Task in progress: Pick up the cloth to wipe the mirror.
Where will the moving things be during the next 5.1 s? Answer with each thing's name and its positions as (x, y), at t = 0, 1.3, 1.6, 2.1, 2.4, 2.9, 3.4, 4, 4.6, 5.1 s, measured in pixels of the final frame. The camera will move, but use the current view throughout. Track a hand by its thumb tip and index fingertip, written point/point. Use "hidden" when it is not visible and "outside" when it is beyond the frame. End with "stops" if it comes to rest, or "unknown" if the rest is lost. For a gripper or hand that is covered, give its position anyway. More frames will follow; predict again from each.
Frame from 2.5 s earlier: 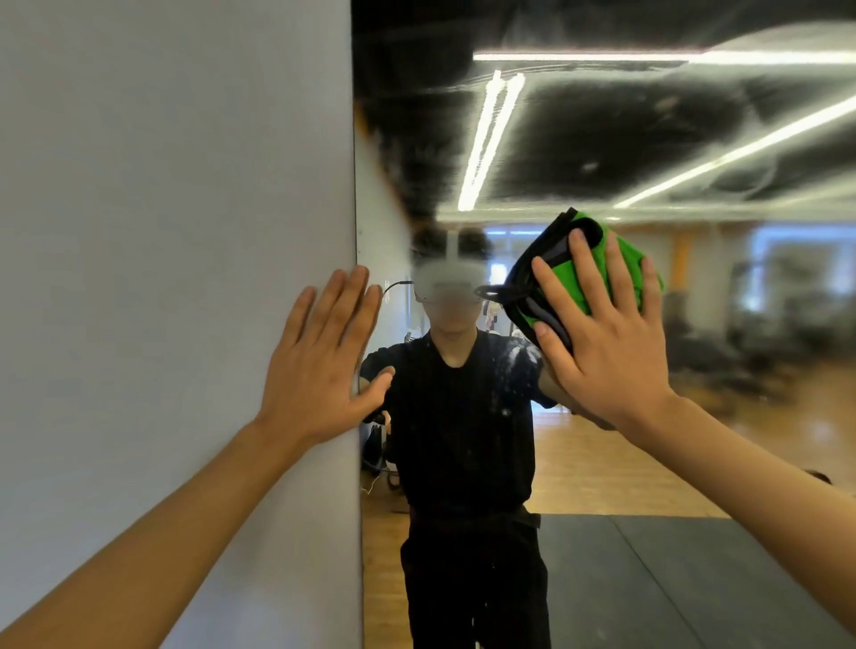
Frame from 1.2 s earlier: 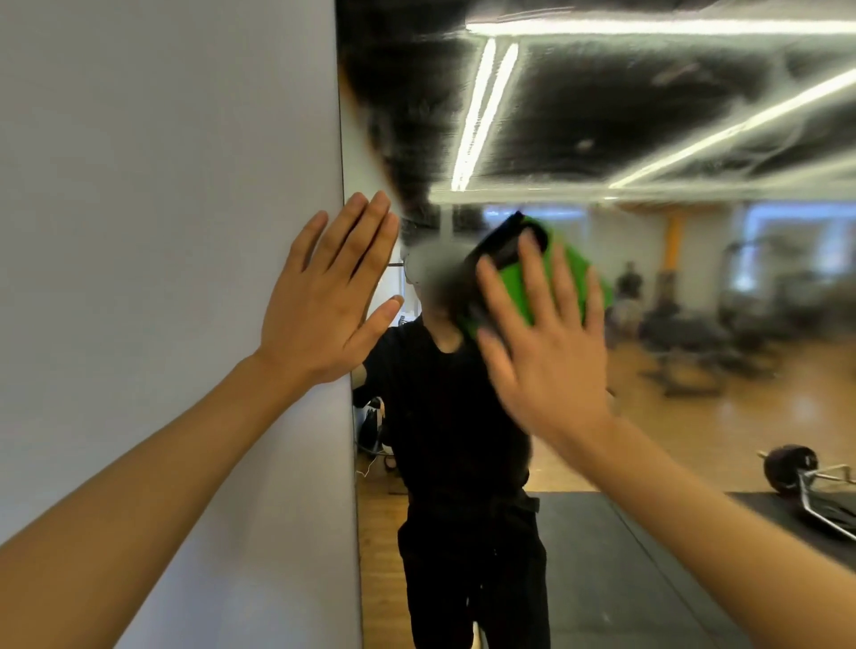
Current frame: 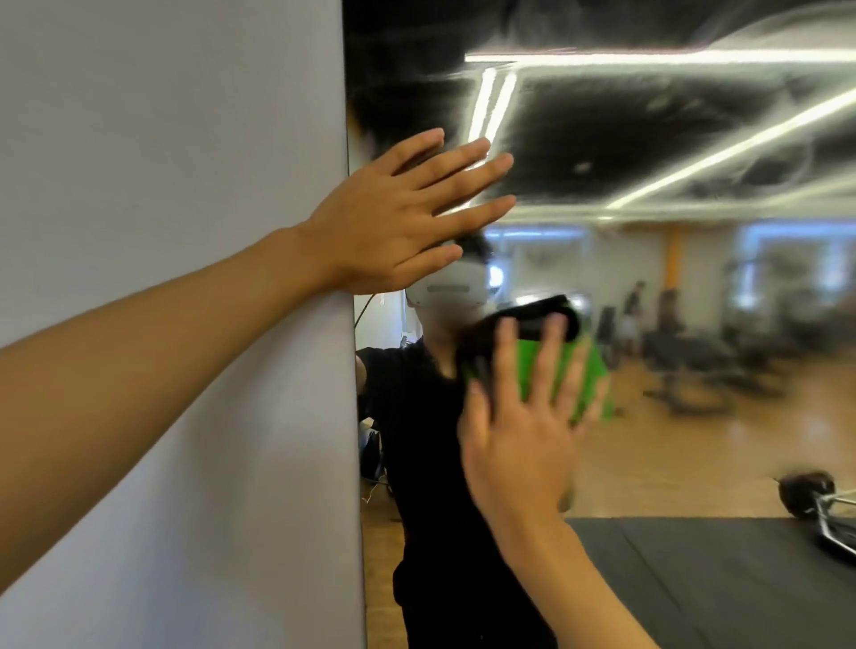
green and black cloth: (532, 356) (525, 327) (497, 399) (516, 453) (515, 449) (512, 462) (457, 506) (531, 390) (401, 423) (539, 366)
left hand: (463, 240)/(508, 185) (462, 239)/(506, 182) (461, 239)/(505, 183) (463, 241)/(507, 184) (465, 243)/(507, 182) (465, 240)/(507, 181) (466, 238)/(509, 177) (461, 273)/(487, 196) stops
right hand: (479, 379)/(513, 321) (486, 352)/(523, 296) (451, 441)/(450, 380) (471, 498)/(459, 440) (466, 487)/(471, 425) (473, 509)/(468, 443) (445, 556)/(413, 497) (505, 429)/(502, 364) (383, 472)/(358, 411) (503, 411)/(515, 341)

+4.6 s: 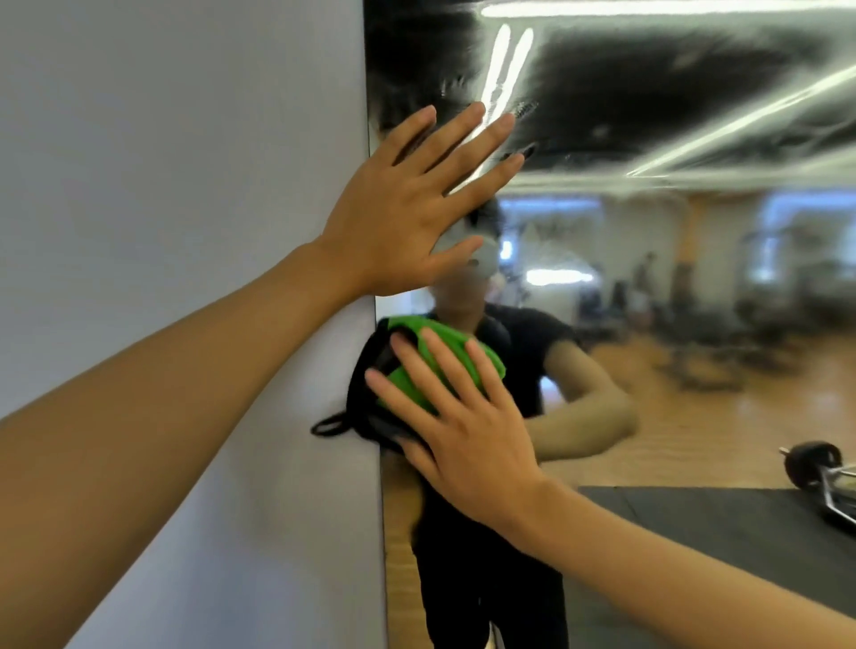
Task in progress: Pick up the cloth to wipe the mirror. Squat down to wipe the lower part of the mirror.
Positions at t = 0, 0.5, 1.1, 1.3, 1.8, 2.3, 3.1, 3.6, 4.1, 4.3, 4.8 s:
green and black cloth: (421, 379) (563, 322) (560, 441) (571, 489) (625, 469) (632, 424) (614, 484) (504, 545) (443, 550) (439, 611) (460, 587)
left hand: (483, 226)/(510, 141) (483, 226)/(510, 140) (482, 227)/(512, 141) (485, 229)/(513, 141) (493, 226)/(513, 140) (489, 234)/(512, 147) (489, 417)/(530, 368) (486, 415)/(528, 365) (489, 418)/(527, 365) (488, 416)/(526, 365) (484, 468)/(537, 406)
right hand: (403, 426)/(379, 366) (524, 368)/(539, 296) (512, 485)/(509, 425) (571, 533)/(525, 488) (586, 512)/(574, 452) (586, 464)/(590, 403) (564, 515)/(583, 463) (501, 589)/(477, 540) (447, 586)/(411, 545) (466, 639)/(416, 609) (433, 622)/(429, 571)

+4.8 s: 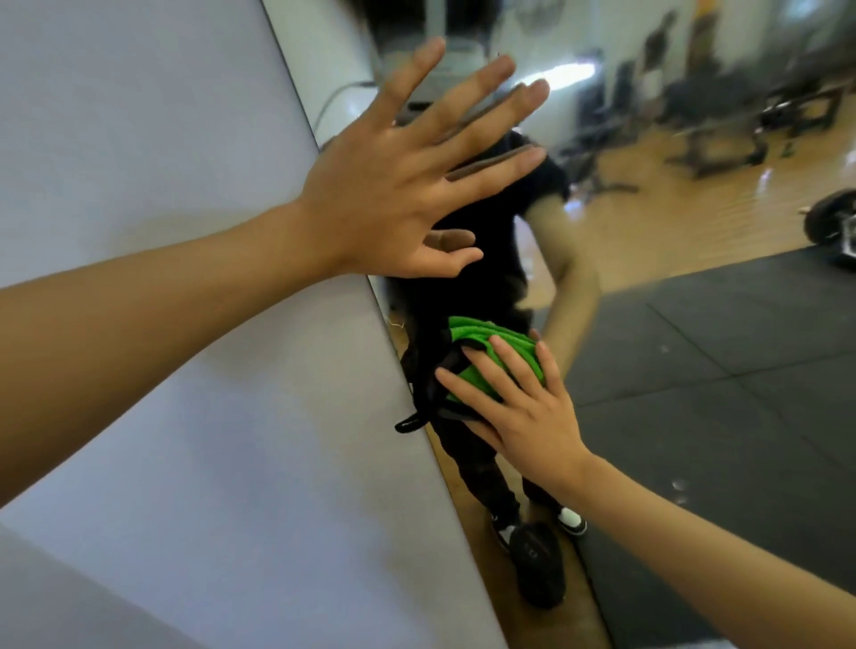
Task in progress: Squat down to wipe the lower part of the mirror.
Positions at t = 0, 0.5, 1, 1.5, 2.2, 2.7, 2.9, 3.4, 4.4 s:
green and black cloth: (481, 364) (452, 378) (484, 389) (536, 373) (665, 293) (704, 296) (483, 420) (537, 404) (609, 342)
left hand: (479, 231)/(531, 127) (441, 277)/(511, 244) (451, 261)/(515, 237) (457, 259)/(526, 230) (516, 325)/(573, 267) (518, 329)/(575, 265) (517, 330)/(574, 266) (518, 328)/(575, 262) (510, 319)/(574, 264)
right hand: (462, 398)/(447, 356) (432, 400)/(424, 360) (464, 414)/(454, 376) (505, 385)/(545, 343) (620, 294)/(670, 285) (659, 296)/(723, 295) (442, 430)/(479, 392) (506, 411)/(545, 379) (560, 347)/(618, 322)

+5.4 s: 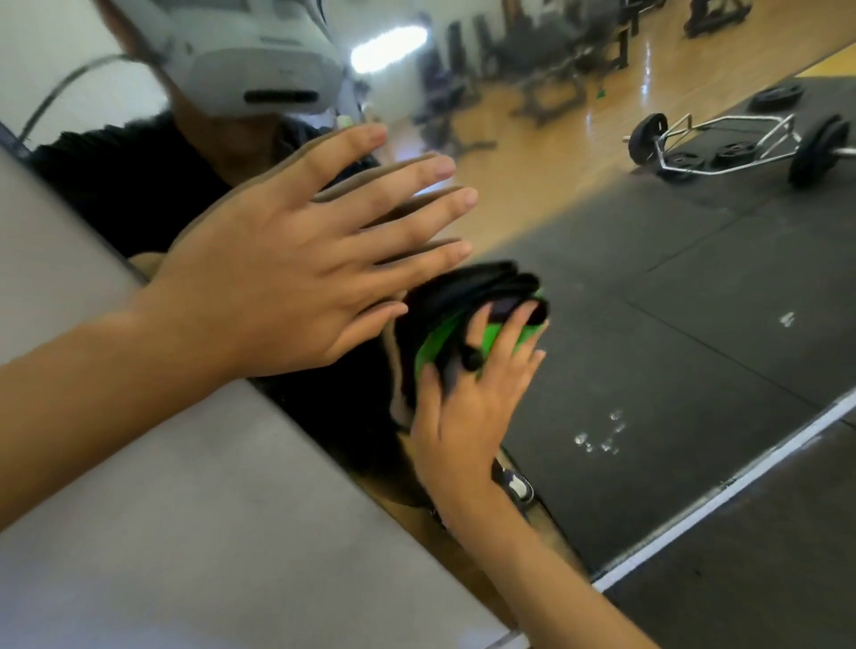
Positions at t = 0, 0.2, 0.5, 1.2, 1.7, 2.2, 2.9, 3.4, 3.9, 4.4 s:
green and black cloth: (475, 328) (417, 469) (641, 251) (595, 301) (694, 219) (575, 360) (689, 265) (682, 280) (639, 329) (747, 190)
left hand: (398, 287)/(458, 210) (400, 285)/(456, 209) (401, 287)/(457, 206) (401, 288)/(457, 209) (404, 285)/(461, 204) (401, 281)/(457, 201) (406, 283)/(463, 202) (539, 239)/(571, 156) (697, 190)/(762, 85) (710, 172)/(750, 86)
right hand: (427, 359)/(476, 299) (403, 500)/(398, 458) (614, 260)/(678, 263) (558, 315)/(626, 292) (672, 225)/(732, 231) (542, 362)/(608, 346) (661, 263)/(704, 267) (656, 275)/(709, 275) (595, 343)/(649, 312) (694, 215)/(750, 173)

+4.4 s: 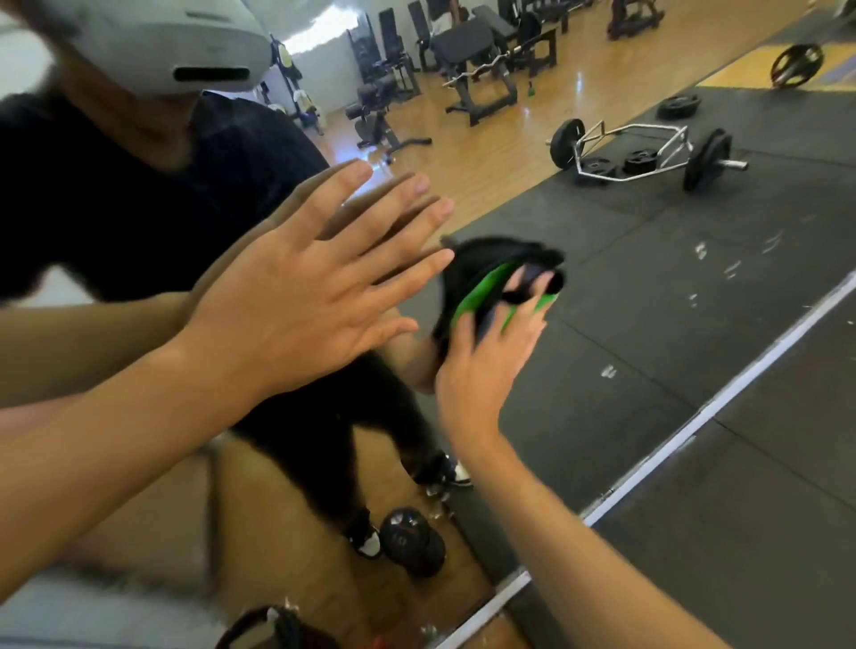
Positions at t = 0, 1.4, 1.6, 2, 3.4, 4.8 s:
green and black cloth: (506, 288) (422, 430) (554, 298) (411, 432) (510, 341) (631, 268)
left hand: (414, 304)/(444, 218) (417, 345)/(445, 224) (420, 342)/(445, 224) (419, 341)/(445, 220) (415, 333)/(439, 218) (402, 300)/(439, 214)
right hand: (459, 313)/(510, 270) (379, 457)/(436, 412) (528, 302)/(581, 297) (385, 475)/(395, 422) (475, 348)/(541, 315) (610, 271)/(637, 273)

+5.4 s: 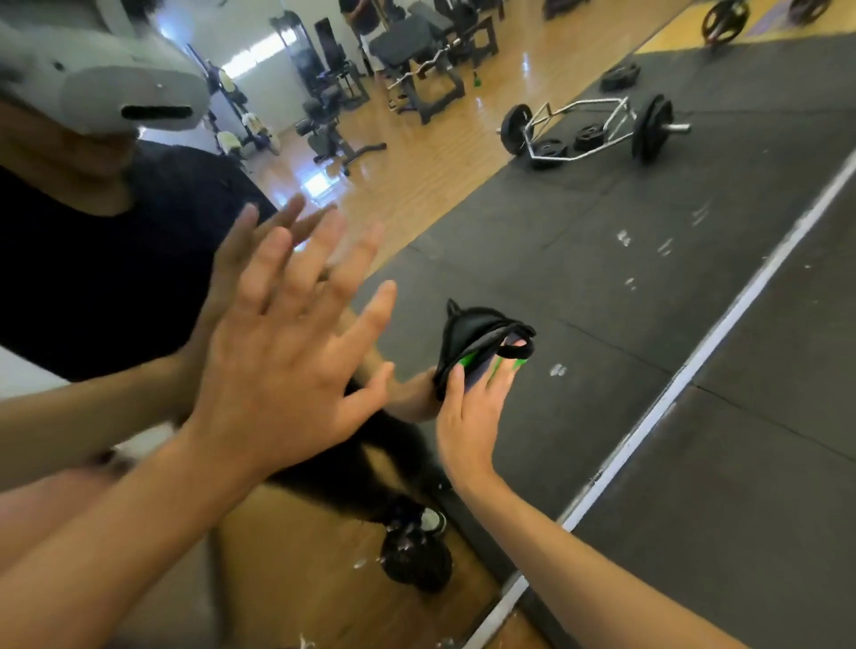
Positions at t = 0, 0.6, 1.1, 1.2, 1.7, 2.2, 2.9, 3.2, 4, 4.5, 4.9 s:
green and black cloth: (487, 351) (501, 342) (564, 264) (503, 349) (599, 265) (638, 172) (622, 180) (559, 309) (623, 231) (644, 223) (530, 299)
left hand: (378, 344)/(372, 271) (523, 251)/(542, 168) (525, 249)/(542, 172) (524, 246)/(541, 171) (515, 251)/(535, 173) (527, 237)/(540, 168) (520, 243)/(532, 177) (527, 242)/(534, 179) (525, 247)/(541, 166) (514, 246)/(538, 168) (514, 245)/(537, 173)
right hand: (460, 362)/(511, 331) (459, 362)/(523, 325) (534, 276)/(579, 259) (466, 369)/(510, 324) (584, 264)/(605, 275) (614, 177)/(660, 158) (598, 193)/(633, 171) (535, 324)/(543, 300) (606, 229)/(637, 232) (631, 220)/(648, 222) (497, 332)/(516, 276)

